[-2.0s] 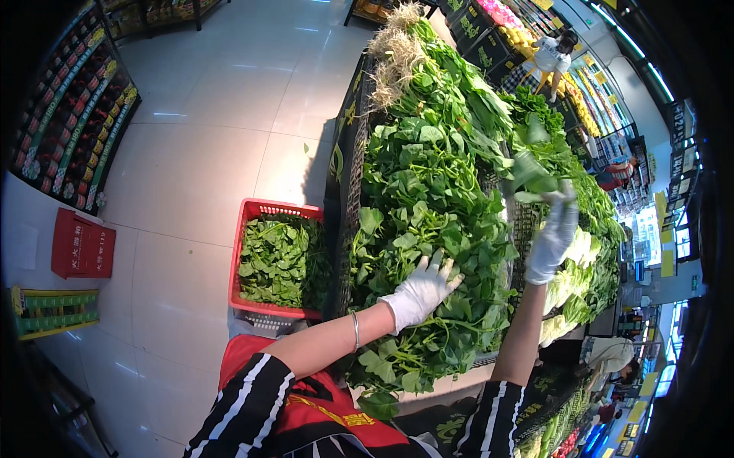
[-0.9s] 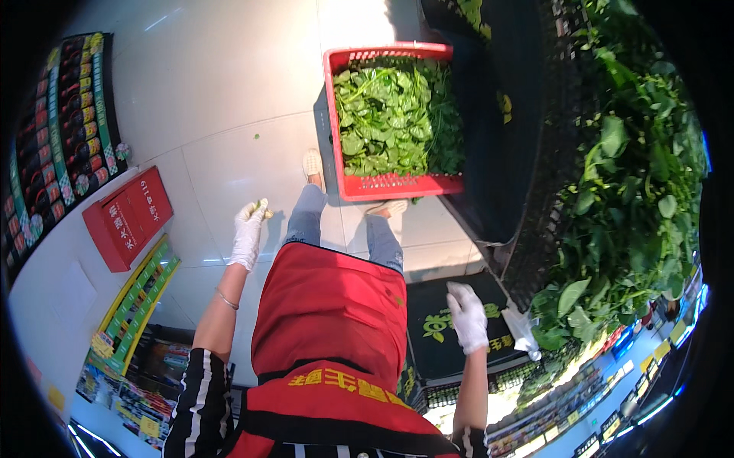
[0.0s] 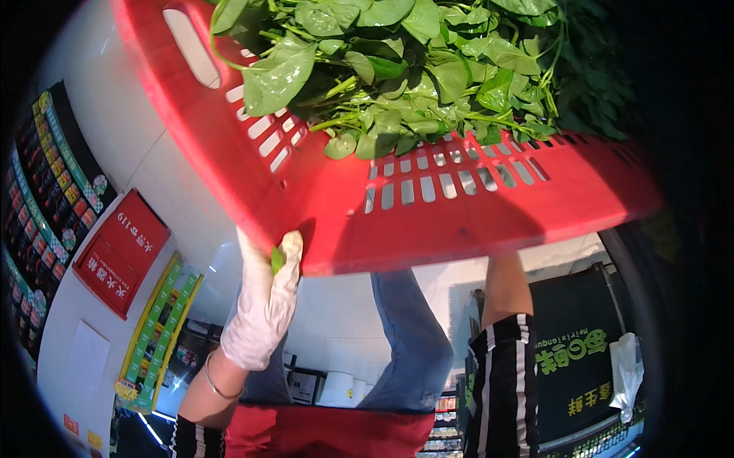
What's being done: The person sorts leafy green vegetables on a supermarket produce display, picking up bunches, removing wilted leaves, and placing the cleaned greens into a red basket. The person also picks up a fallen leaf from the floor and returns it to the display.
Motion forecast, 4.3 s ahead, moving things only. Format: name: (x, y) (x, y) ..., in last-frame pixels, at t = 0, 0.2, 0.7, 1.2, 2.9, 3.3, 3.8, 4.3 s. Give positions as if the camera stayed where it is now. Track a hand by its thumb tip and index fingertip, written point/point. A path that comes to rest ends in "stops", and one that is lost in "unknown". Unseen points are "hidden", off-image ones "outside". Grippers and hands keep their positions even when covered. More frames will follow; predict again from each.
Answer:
red plastic basket: (390, 126) (401, 72) (424, 6) outside stops
bunch of leafy greens: hidden hidden hidden (394, 11) (404, 57) (377, 97) (373, 87) (445, 41)
small light green leaf scrap: (278, 260) (294, 244) (306, 248) (113, 89) hidden hidden hidden hidden
left hand: (290, 246)/(253, 201) (302, 227)/(280, 191) (312, 241)/(288, 202) (133, 83)/(107, 24) outside/(377, 14) (359, 58)/(346, 59) (361, 53)/(352, 54) (349, 48)/(373, 37)
right hand: (476, 206)/(483, 202) (462, 245)/(468, 241) outside outside outside unknown

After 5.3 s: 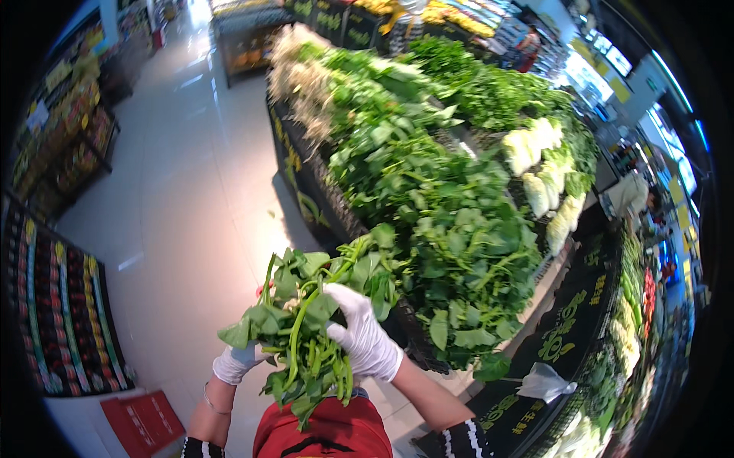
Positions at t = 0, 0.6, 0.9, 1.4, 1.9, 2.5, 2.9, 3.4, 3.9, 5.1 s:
red plastic basket: (318, 320) (318, 320) (318, 320) (318, 320) (318, 320) (318, 320) (318, 320) (316, 322) (330, 303) hidden
bunch of leafy greens: (315, 321) (587, 183) (449, 276) (466, 264) (476, 268) stops
left hand: (288, 346)/(284, 304) (587, 176)/(631, 131) (435, 241)/(466, 235) (416, 229)/(456, 219) (432, 201)/(439, 197) (240, 329)/(237, 328) (250, 380)/(249, 384) (283, 328)/(278, 329) (314, 311)/(306, 309) (284, 366)/(281, 359)
right hand: (317, 334)/(316, 285) (590, 224)/(628, 200) (475, 275)/(474, 260) (508, 296)/(509, 278) (542, 284)/(544, 267) (541, 222)/(544, 210) (390, 364)/(392, 358) (324, 384)/(320, 389) (345, 364)/(347, 364) (392, 350)/(386, 352)

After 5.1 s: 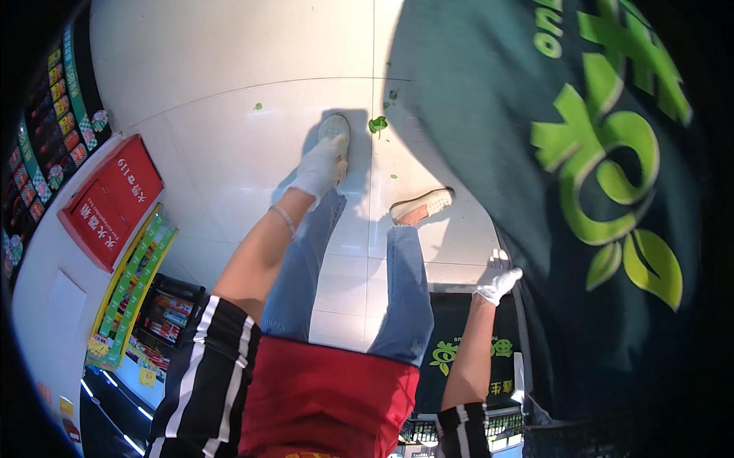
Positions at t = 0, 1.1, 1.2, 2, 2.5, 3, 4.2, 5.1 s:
small dark green leaf: (377, 124) (384, 296) (382, 319) (473, 393) (586, 427) hidden hidden hidden
left hand: (345, 162)/(345, 138) (391, 310)/(399, 304) (388, 347)/(399, 336) (475, 438)/(491, 435) (559, 455)/(559, 452) outside unknown
right hand: (521, 267)/(511, 251) (394, 308)/(388, 296) (391, 334)/(383, 324) (487, 407)/(493, 403) (586, 444)/(592, 439) unknown

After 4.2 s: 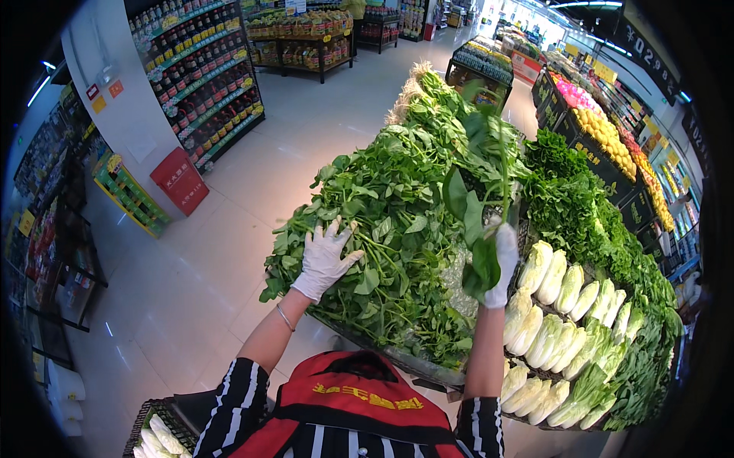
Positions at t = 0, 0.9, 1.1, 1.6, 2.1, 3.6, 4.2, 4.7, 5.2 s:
long leafy green stem: (487, 195) (426, 216) (417, 196) (367, 215) (366, 211) (366, 243) stops
left hand: (363, 255)/(355, 223) (339, 212)/(335, 200) (347, 229)/(352, 216) (360, 241)/(370, 226) (309, 261)/(314, 234) (336, 258)/(336, 250) (339, 262)/(340, 255) (339, 266)/(340, 256) (338, 254)/(337, 224)
right hand: (497, 226)/(490, 221) (413, 219)/(417, 212) (409, 199)/(410, 190) (374, 237)/(371, 211) (380, 214)/(380, 206) (369, 245)/(369, 215) (376, 197)/(385, 170) (367, 221)/(359, 213) (347, 235)/(348, 236)

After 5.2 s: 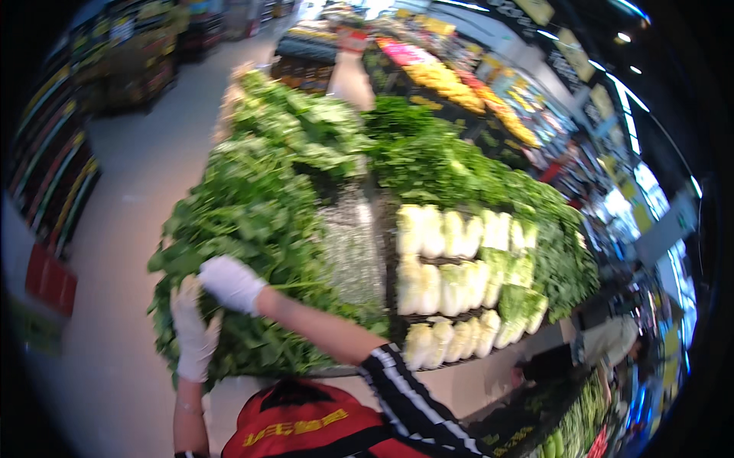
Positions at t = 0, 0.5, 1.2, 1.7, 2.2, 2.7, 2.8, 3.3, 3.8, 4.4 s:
left hand: (214, 312)/(198, 284) (190, 304)/(187, 287) (197, 296)/(197, 284) (185, 288)/(183, 276) (206, 331)/(191, 288) (224, 341)/(218, 294) (225, 341)/(219, 294) (230, 343)/(224, 297) (234, 343)/(218, 295) (232, 340)/(222, 311)
right hand: (214, 287)/(214, 286) (197, 288)/(202, 286) (308, 308)/(307, 305) (359, 327)/(359, 324) (301, 326)/(302, 314) (275, 307)/(276, 297) (267, 302)/(269, 295) (264, 306)/(267, 306) (310, 316)/(310, 310) (251, 298)/(242, 297)

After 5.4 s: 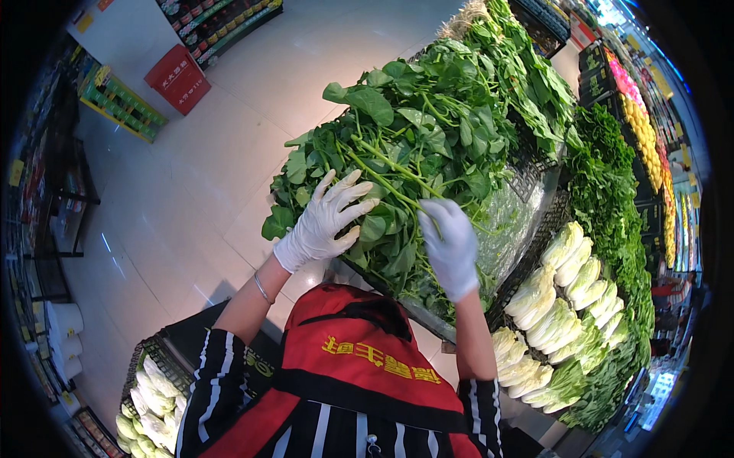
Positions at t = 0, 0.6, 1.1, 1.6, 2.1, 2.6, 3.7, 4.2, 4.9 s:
left hand: (353, 227)/(376, 202) (343, 191)/(344, 167) (359, 168)/(364, 151) (361, 166)/(366, 153) (365, 172)/(368, 165) (373, 172)/(374, 170) (440, 256)/(444, 235) (405, 244)/(426, 185) (397, 238)/(413, 180)
right hand: (426, 218)/(429, 209) (383, 185)/(393, 184) (383, 185)/(392, 185) (435, 195)/(440, 193) (385, 196)/(393, 180) (377, 183)/(380, 189) (422, 276)/(440, 240) (489, 264)/(499, 252) (467, 131)/(464, 121)

